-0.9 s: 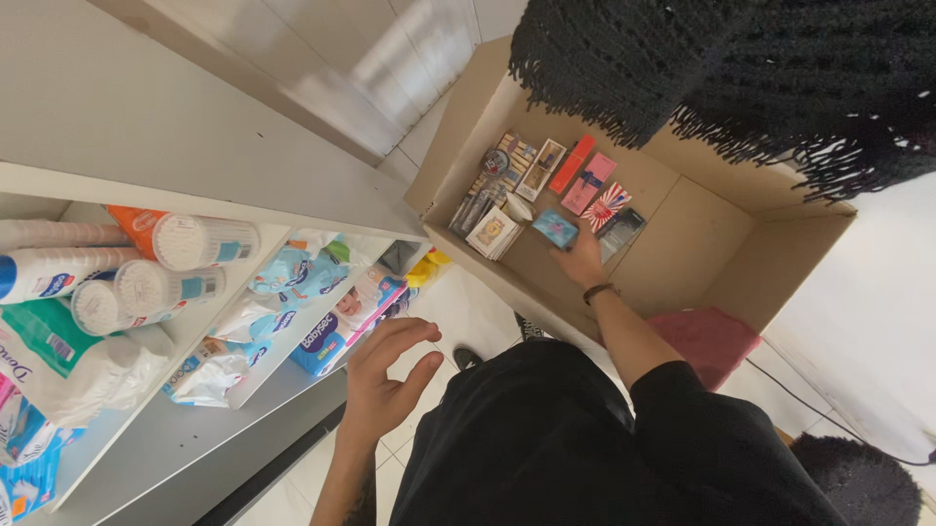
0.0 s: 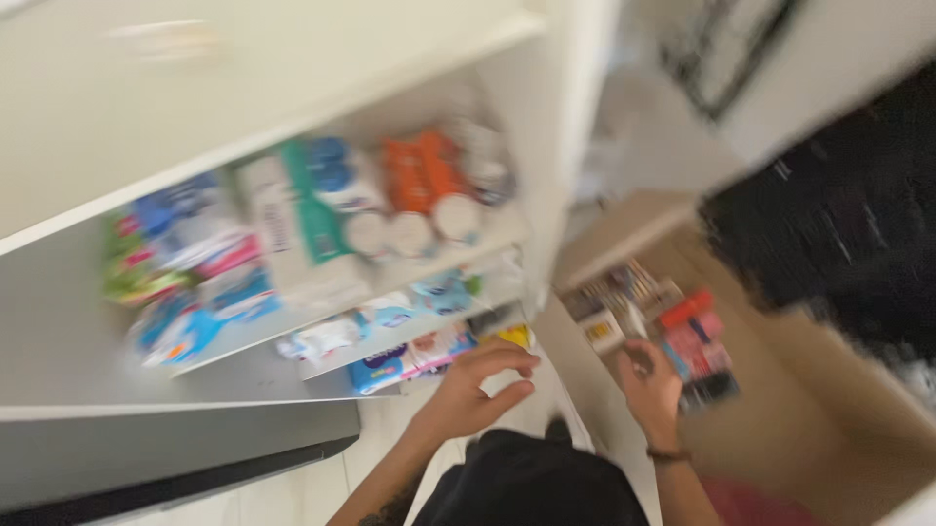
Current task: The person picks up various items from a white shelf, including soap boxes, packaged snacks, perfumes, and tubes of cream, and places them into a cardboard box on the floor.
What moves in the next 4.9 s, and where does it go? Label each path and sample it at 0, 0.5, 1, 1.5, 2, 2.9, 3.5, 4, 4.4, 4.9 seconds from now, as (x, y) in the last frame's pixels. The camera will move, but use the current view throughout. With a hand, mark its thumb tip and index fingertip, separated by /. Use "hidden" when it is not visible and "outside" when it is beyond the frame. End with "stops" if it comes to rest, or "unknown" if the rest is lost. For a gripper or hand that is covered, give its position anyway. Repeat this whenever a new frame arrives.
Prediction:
small clear perfume vial: (164, 41) (164, 41) (164, 41) (146, 99) (356, 371) (622, 367) (645, 365) (606, 384) (601, 378) (616, 377)
left hand: (529, 382)/(536, 363) (324, 378)/(328, 358) (233, 410)/(240, 388) (255, 417)/(251, 396) (324, 406)/(324, 360) (585, 376)/(588, 355) (590, 391)/(595, 374) (587, 393)/(591, 379) (584, 399)/(587, 386) (582, 405)/(586, 391)
right hand: (623, 354)/(627, 342) (497, 304)/(492, 301) (203, 86)/(199, 48) (179, 120)/(219, 114) (384, 387)/(372, 361) (621, 374)/(630, 352) (650, 368)/(648, 362) (609, 389)/(609, 387) (607, 382)/(606, 377) (617, 394)/(611, 386)

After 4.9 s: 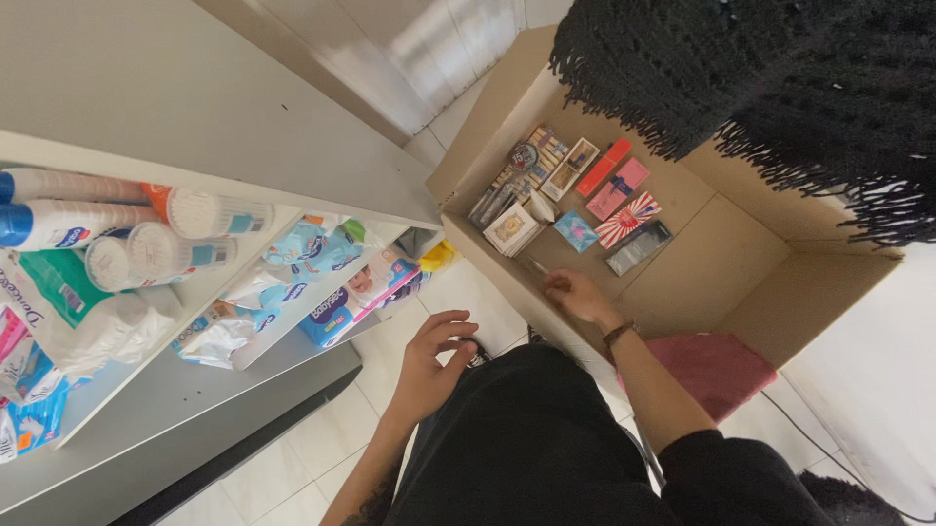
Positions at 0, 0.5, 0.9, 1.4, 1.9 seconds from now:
left hand: (474, 344)/(476, 327) (452, 353)/(457, 338) (391, 373)/(393, 362) (317, 406)/(312, 393) (297, 430)/(289, 403)
right hand: (546, 289)/(541, 280) (532, 292)/(533, 282) (498, 299)/(493, 290) (360, 390)/(357, 387) (312, 437)/(303, 422)

